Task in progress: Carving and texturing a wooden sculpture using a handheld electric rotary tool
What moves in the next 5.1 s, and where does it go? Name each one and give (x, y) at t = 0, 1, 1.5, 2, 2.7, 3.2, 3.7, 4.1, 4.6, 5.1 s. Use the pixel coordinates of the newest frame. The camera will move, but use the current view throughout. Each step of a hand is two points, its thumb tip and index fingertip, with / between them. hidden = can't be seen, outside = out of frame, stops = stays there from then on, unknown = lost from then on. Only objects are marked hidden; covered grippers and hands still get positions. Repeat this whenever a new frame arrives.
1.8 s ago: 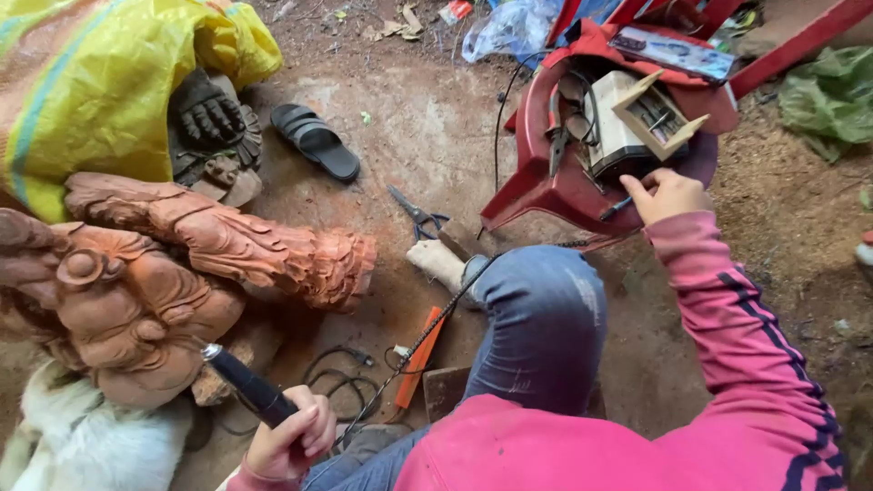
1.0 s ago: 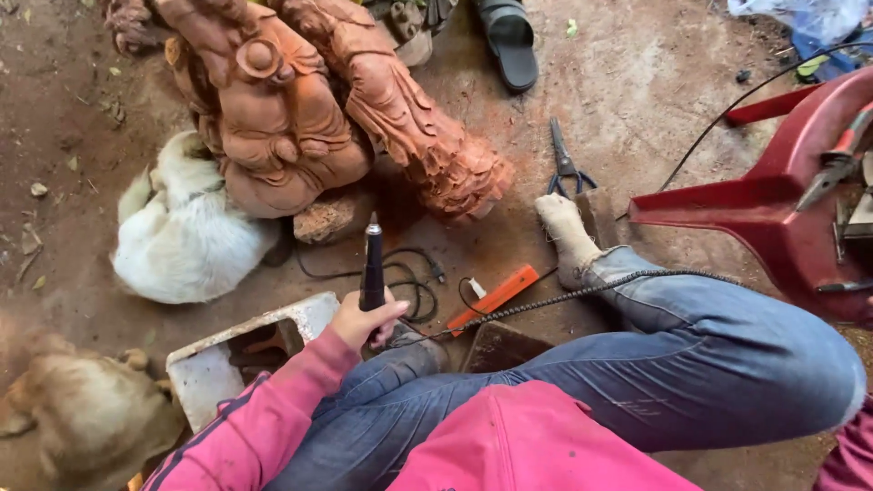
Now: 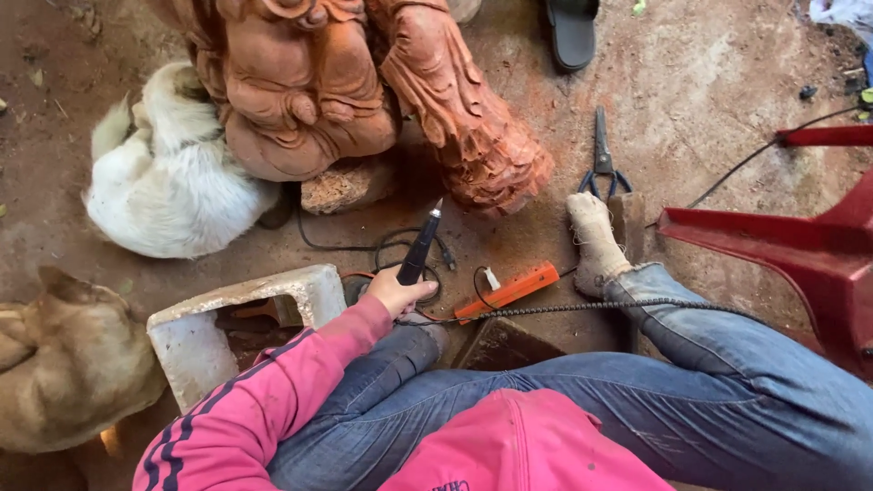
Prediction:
black handheld rotary tool: (419, 248) (441, 220) (436, 200) (436, 201) (441, 205) (442, 205) (443, 208) (446, 213) (458, 218) (453, 229)
left hand: (432, 287)/(418, 291) (437, 235)/(436, 258) (431, 217)/(428, 217) (432, 218)/(427, 216) (438, 222)/(435, 225) (440, 221)/(435, 225) (441, 225)/(436, 227) (446, 231)/(447, 237) (460, 231)/(461, 241) (469, 242)/(466, 247)
right hand: (562, 241)/(561, 215) (436, 206)/(428, 215) (438, 185)/(433, 202) (441, 187)/(436, 205) (447, 189)/(436, 195) (448, 188)/(436, 200) (449, 191)/(438, 205) (449, 195)/(445, 211) (456, 199)/(447, 212) (445, 209)/(448, 226)

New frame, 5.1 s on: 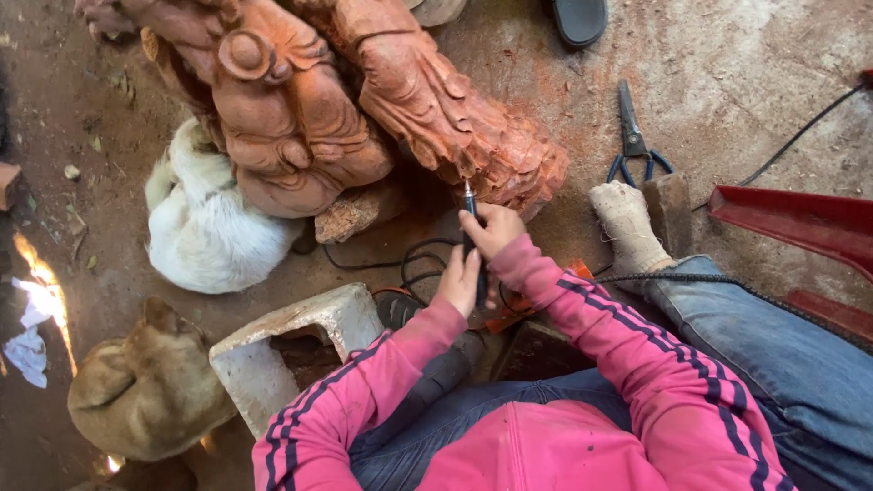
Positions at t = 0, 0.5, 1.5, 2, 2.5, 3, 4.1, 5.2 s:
black handheld rotary tool: (471, 235) (483, 235) (451, 228) (455, 229) (461, 231) (471, 228) (480, 228) (473, 231)
left hand: (485, 252)/(488, 251) (498, 244)/(506, 246) (446, 244)/(450, 247) (457, 244)/(460, 249) (462, 243)/(465, 249) (475, 245)/(477, 243) (486, 252)/(482, 234) (481, 250)/(478, 236)
right hand: (460, 215)/(468, 230) (469, 205)/(485, 224) (444, 197)/(445, 218) (453, 196)/(446, 209) (457, 195)/(447, 210) (469, 194)/(461, 219) stops

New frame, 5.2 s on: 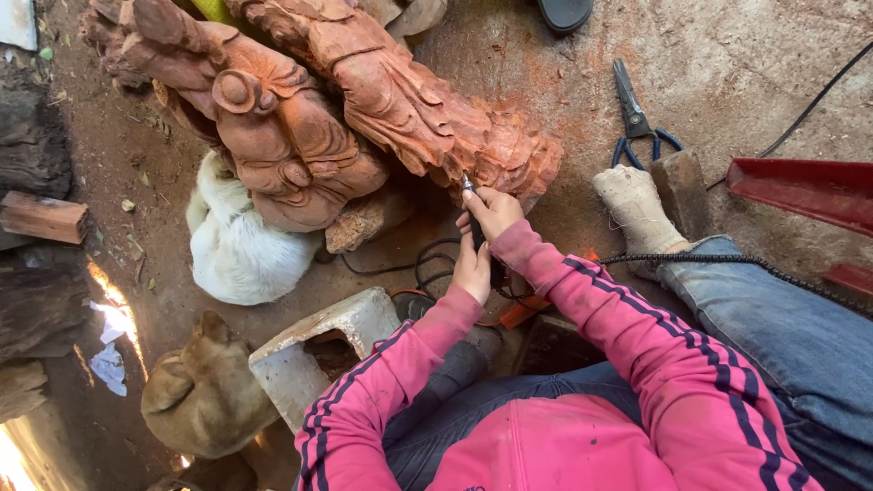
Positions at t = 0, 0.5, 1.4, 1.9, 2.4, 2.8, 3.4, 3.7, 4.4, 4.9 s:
black handheld rotary tool: (476, 226) (474, 226) (515, 211) (519, 203) (526, 199) (533, 188) (534, 183) (538, 178) (514, 195) (476, 225)
left hand: (486, 245)/(483, 231) (482, 239)/(484, 235) (518, 224)/(530, 218) (526, 215)/(535, 206) (543, 206)/(548, 197) (558, 186)/(575, 185) (553, 184)/(568, 178) (562, 171)/(583, 173) (538, 195)/(551, 195) (477, 244)/(479, 239)
right hand: (469, 192)/(465, 209) (459, 198)/(465, 211) (480, 189)/(498, 191) (482, 187)/(502, 190) (483, 188)/(504, 188) (480, 187)/(506, 180) (483, 181)/(510, 173) (480, 179)/(507, 174) (464, 186)/(489, 184) (471, 197)/(481, 206)

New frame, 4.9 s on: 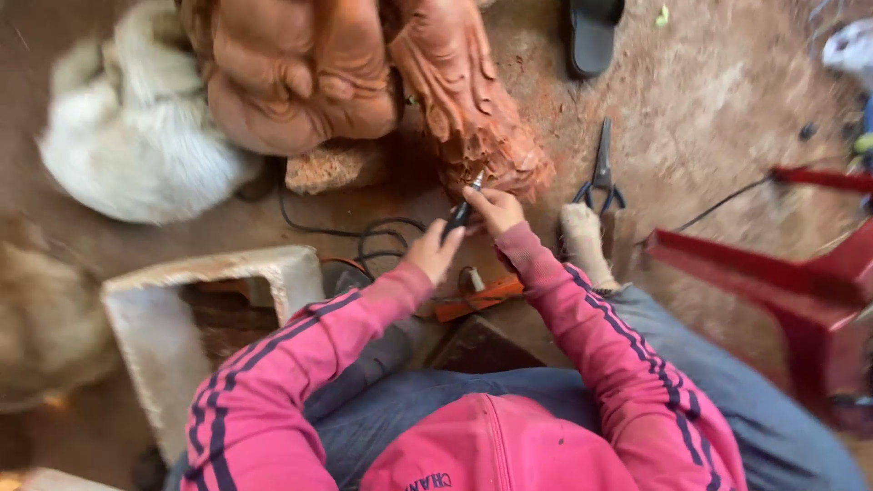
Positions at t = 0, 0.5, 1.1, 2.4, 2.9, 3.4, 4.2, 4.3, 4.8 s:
black handheld rotary tool: (458, 215) (432, 193) (443, 190) (437, 211) (438, 214) (495, 247) (504, 243) stops
left hand: (460, 233)/(452, 231) (437, 205)/(427, 204) (448, 202)/(437, 201) (441, 229)/(430, 220) (441, 232)/(429, 224) (505, 263)/(499, 258) (506, 251)/(499, 257) (517, 253)/(506, 260) (512, 246)/(508, 259)
right hand: (465, 188)/(465, 200) (452, 164)/(443, 176) (461, 160)/(449, 173) (448, 193)/(438, 209) (450, 195)/(440, 209) (485, 218)/(499, 231) (504, 205)/(508, 228) stops

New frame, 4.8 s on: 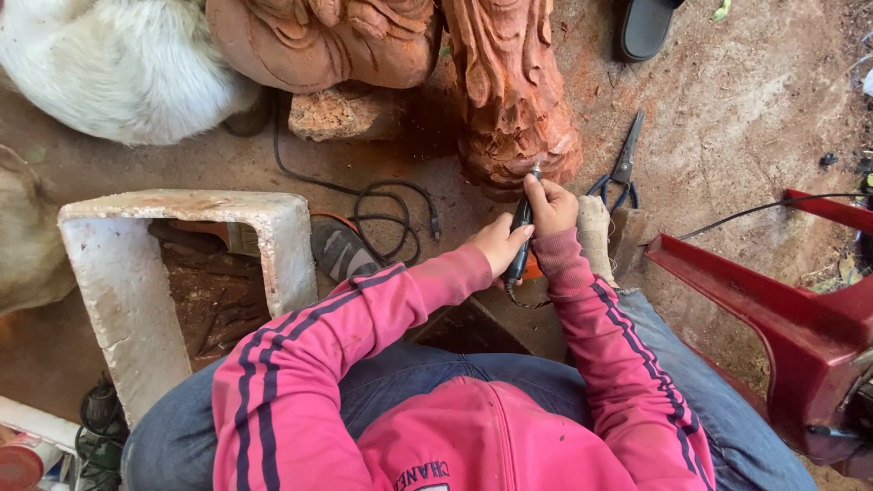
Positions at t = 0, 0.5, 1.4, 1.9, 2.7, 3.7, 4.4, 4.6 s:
black handheld rotary tool: (522, 218) (505, 217) (477, 209) (482, 233) (446, 196) (450, 188) (461, 196) (472, 190)
left hand: (530, 228)/(521, 240) (520, 228)/(504, 232) (486, 231)/(475, 231) (491, 259)/(478, 240) (445, 213)/(446, 190) (450, 204)/(447, 181) (459, 213)/(455, 186) (474, 212)/(466, 182)
right hand: (530, 178)/(528, 206) (518, 175)/(511, 198) (493, 180)/(485, 200) (484, 206)/(483, 222) (472, 181)/(463, 191) (474, 175)/(465, 186) (489, 175)/(474, 185) (497, 169)/(480, 175)

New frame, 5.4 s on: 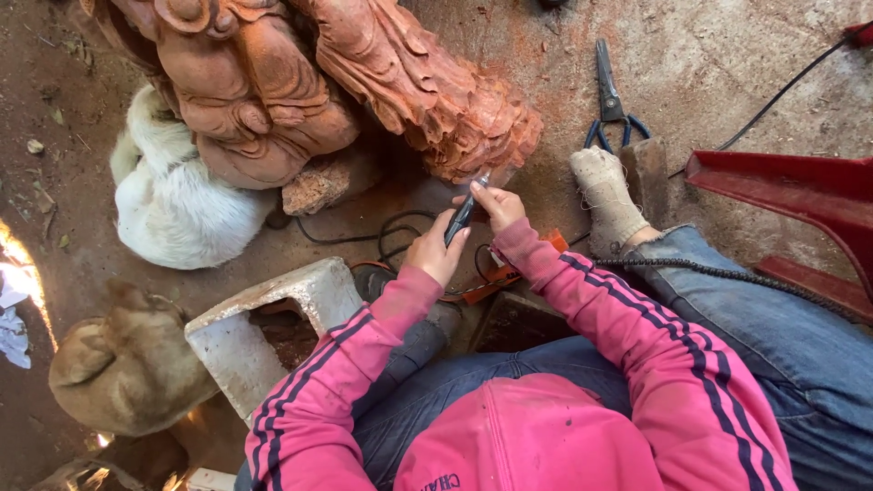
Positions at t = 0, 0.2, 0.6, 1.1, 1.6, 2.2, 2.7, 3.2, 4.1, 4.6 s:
black handheld rotary tool: (461, 217) (461, 220) (462, 220) (458, 222) (457, 220) (455, 219) (430, 219) (434, 208) (424, 194) (425, 193)
left hand: (468, 232)/(460, 215) (467, 233)/(456, 216) (471, 235)/(462, 219) (465, 236)/(455, 218) (462, 238)/(452, 218) (460, 233)/(451, 216) (433, 237)/(429, 216) (428, 226)/(425, 201) (414, 209)/(415, 182) (418, 208)/(418, 181)
right hand: (475, 183)/(467, 197) (470, 186)/(463, 199) (474, 186)/(463, 198) (467, 187)/(456, 199) (463, 190)/(454, 201) (472, 184)/(458, 197) (447, 190)/(444, 205) (452, 181)/(449, 195) (452, 177)/(446, 187) (454, 175)/(443, 182)

